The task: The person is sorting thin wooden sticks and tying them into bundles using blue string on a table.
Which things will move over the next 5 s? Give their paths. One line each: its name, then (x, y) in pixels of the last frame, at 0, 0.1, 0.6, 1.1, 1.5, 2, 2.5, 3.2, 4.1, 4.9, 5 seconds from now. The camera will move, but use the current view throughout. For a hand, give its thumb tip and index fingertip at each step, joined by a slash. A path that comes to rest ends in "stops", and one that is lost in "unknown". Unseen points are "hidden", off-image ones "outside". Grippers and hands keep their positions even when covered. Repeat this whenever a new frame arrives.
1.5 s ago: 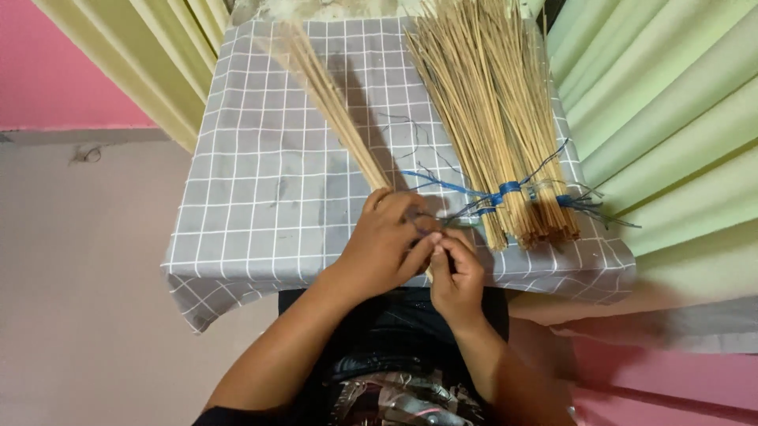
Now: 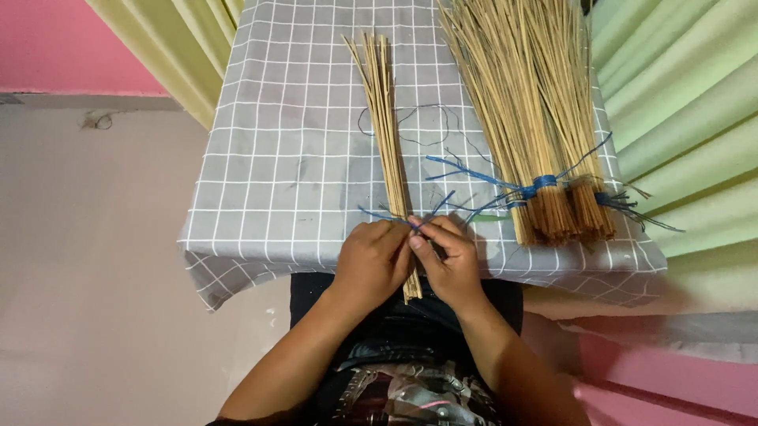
thin stick bundle tied with blue string: (392, 166) (393, 166) (396, 173) (395, 169) (400, 169) (403, 165) (517, 119) (518, 128) stops
left hand: (411, 238)/(417, 230) (413, 237)/(419, 232) (413, 258)/(407, 250) (399, 248)/(417, 230) (393, 249)/(386, 255) (397, 234)/(396, 261) (387, 240)/(390, 242) (335, 149)/(384, 132) (294, 228)/(278, 195) (281, 232)/(267, 210) (294, 271)/(288, 245)
right hand: (415, 234)/(409, 221) (421, 231)/(413, 228) (423, 242)/(413, 242) (423, 247)/(410, 242) (464, 232)/(453, 231) (459, 245)/(450, 223) (536, 252)/(559, 204) (438, 217)/(463, 159) (546, 270)/(560, 228) (494, 288)/(505, 256) (482, 301)/(494, 264)

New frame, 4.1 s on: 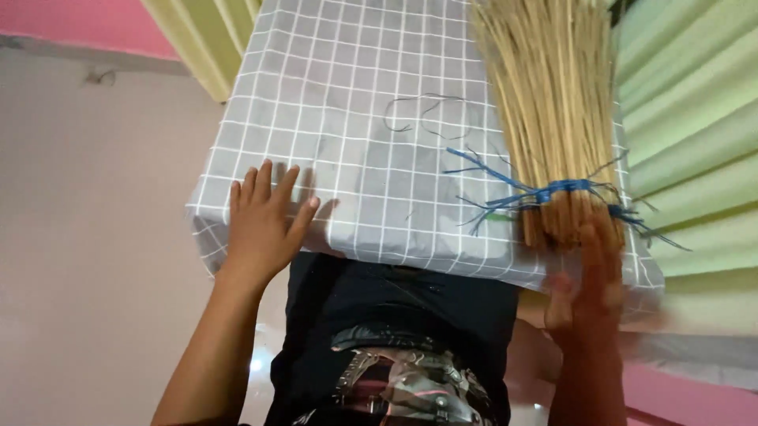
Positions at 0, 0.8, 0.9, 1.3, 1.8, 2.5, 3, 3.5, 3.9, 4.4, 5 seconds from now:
thin stick bundle tied with blue string: (551, 124) (551, 124) (551, 124) (551, 124) (551, 124) (551, 124) (551, 124) (551, 124) (481, 120) (530, 129) (565, 126)
thick bundle of long wooden sticks: hidden hidden hidden hidden hidden (577, 135) (567, 128) (449, 136) (369, 97) (350, 93) (443, 110)
blue binding string: hidden hidden hidden hidden hidden hidden hidden (447, 245) (414, 236) (375, 225) (415, 222)
left hand: (313, 203)/(299, 168) (298, 206)/(286, 182) (310, 245)/(308, 218) (332, 319)/(351, 298) (371, 317)/(388, 297) (280, 283)/(275, 269) (382, 332)/(397, 303) (450, 225)/(455, 221) (371, 183)/(373, 167) (350, 193)/(354, 181) (409, 214)/(413, 193)
right hand: (562, 273)/(584, 231) (503, 287)/(517, 257) (492, 297)/(507, 263) (439, 346)/(422, 317) (439, 342)/(421, 315) (507, 307)/(505, 290) (525, 236)/(531, 214) (444, 291)/(453, 251) (463, 220)/(468, 193) (466, 183)/(492, 163) (449, 209)/(454, 175)

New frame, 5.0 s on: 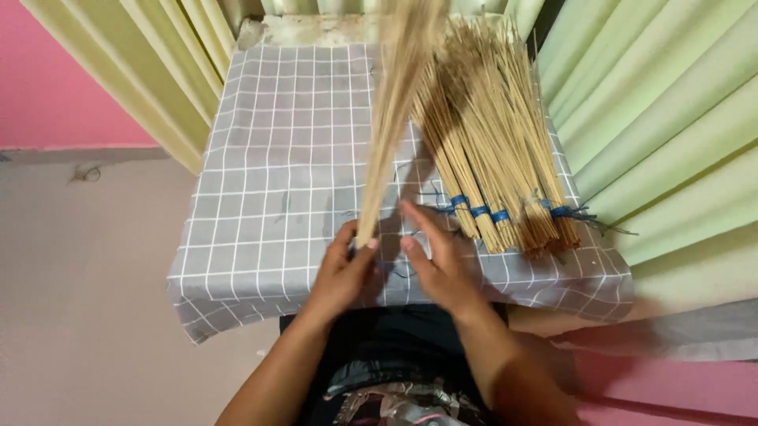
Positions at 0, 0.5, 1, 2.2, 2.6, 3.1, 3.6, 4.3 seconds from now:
thick bundle of long wooden sticks: (385, 148) (478, 146) (481, 166) (481, 180) (473, 178) (468, 179) (414, 192) (471, 179)
blue binding string: (381, 251) (412, 242) (398, 258) (404, 281) (413, 282) (409, 286) (420, 305) (411, 285)
left hand: (374, 244)/(376, 224) (396, 279)/(370, 241) (397, 278)/(389, 248) (376, 269)/(377, 270) (405, 284)/(410, 275) (397, 282)/(413, 267) (411, 304)/(415, 302) (410, 294)/(406, 286)
right hand: (404, 233)/(406, 201) (423, 210)/(438, 173) (421, 226)/(419, 194) (420, 248)/(418, 209) (422, 250)/(418, 210) (418, 252)/(412, 210) (403, 257)/(389, 216) (418, 241)/(420, 196)

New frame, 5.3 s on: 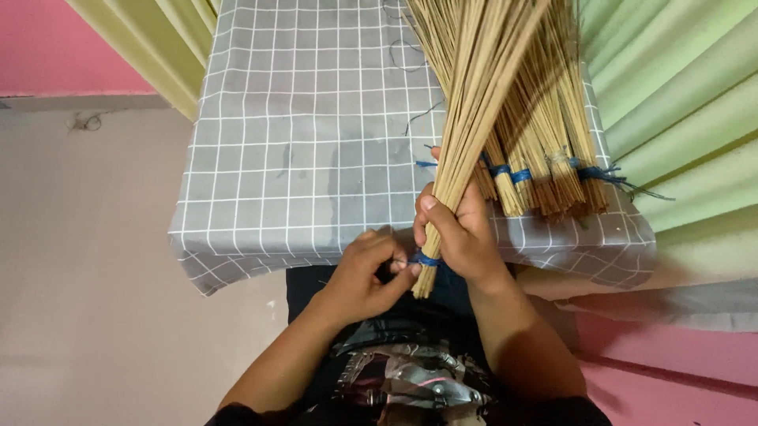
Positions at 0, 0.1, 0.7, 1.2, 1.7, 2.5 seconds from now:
thick bundle of long wooden sticks: (464, 142) (475, 140) (508, 139) (457, 137) (548, 124) (310, 141)
blue binding string: (426, 259) (423, 255) (428, 252) (426, 254) (464, 205) (463, 283)
left hand: (420, 274)/(403, 272) (416, 263)/(403, 271) (409, 245)/(405, 250) (453, 302)/(439, 297) (408, 260)/(405, 261) (390, 220)/(402, 158)
right hand: (428, 196)/(433, 150) (432, 191)/(440, 147) (451, 180)/(466, 133) (423, 180)/(435, 129) (506, 131)/(547, 79) (398, 227)/(380, 202)

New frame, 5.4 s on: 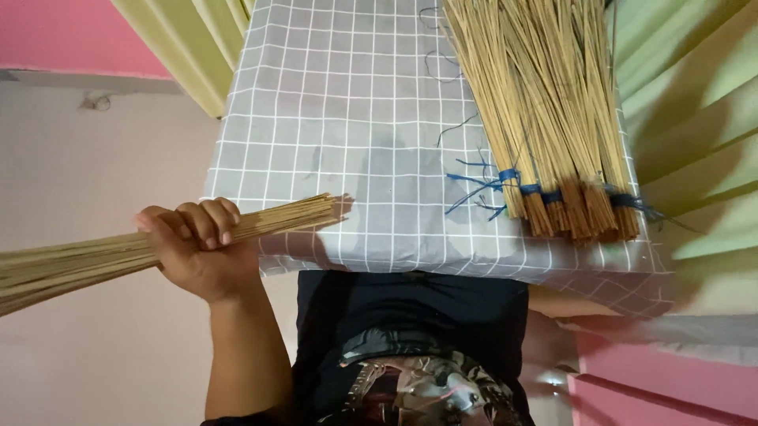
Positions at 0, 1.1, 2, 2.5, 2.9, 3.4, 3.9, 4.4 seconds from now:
thick bundle of long wooden sticks: (130, 252) (445, 114) (480, 119) (481, 124) (478, 119) (480, 126) (490, 121) (477, 126)
single thin wooden stick: hidden hidden (432, 195) (347, 107) (354, 105) stops
single thin wooden stick: hidden hidden hidden hidden (433, 232) (323, 117) (341, 109) (341, 109)
single thin wooden stick: hidden hidden hidden hidden hidden hidden (428, 230) (396, 182)
left hand: (140, 218)/(189, 245) (438, 173)/(418, 150) (415, 230)/(418, 225) (329, 198)/(326, 194) (423, 243)/(426, 233) (321, 193)/(321, 196) (432, 251)/(427, 237) (401, 233)/(410, 234)

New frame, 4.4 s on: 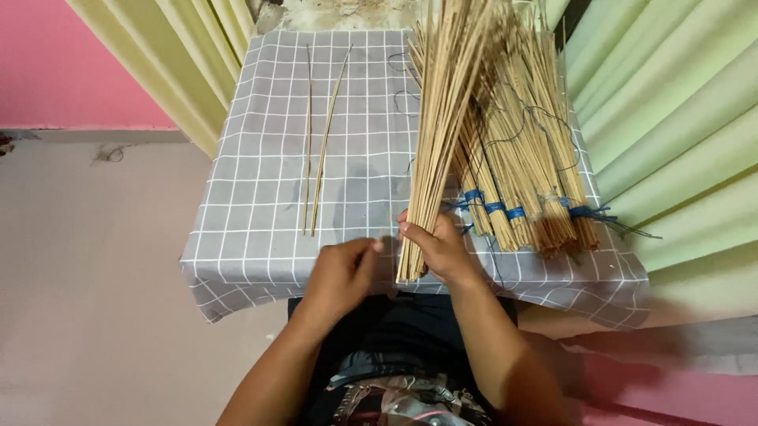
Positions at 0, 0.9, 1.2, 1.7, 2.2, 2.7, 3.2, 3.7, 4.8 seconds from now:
thick bundle of long wooden sticks: (438, 148) (447, 145) (447, 143) (436, 142) (442, 143) (424, 145) (438, 145) (438, 142) (460, 145)
single thin wooden stick: (366, 201) (319, 137) (319, 144) (319, 144) hidden hidden hidden hidden hidden
single thin wooden stick: hidden hidden hidden (383, 156) (318, 138) (316, 144) hidden hidden hidden
single thin wooden stick: hidden hidden hidden hidden hidden (380, 195) (312, 145) (310, 144) hidden
left hand: (374, 248)/(383, 249) (311, 204)/(308, 210) (376, 241)/(373, 232) (363, 243)/(372, 242) (318, 219)/(314, 220) (370, 250)/(378, 244) (312, 216)/(309, 218) (345, 235)/(351, 231) (355, 241)/(364, 237)

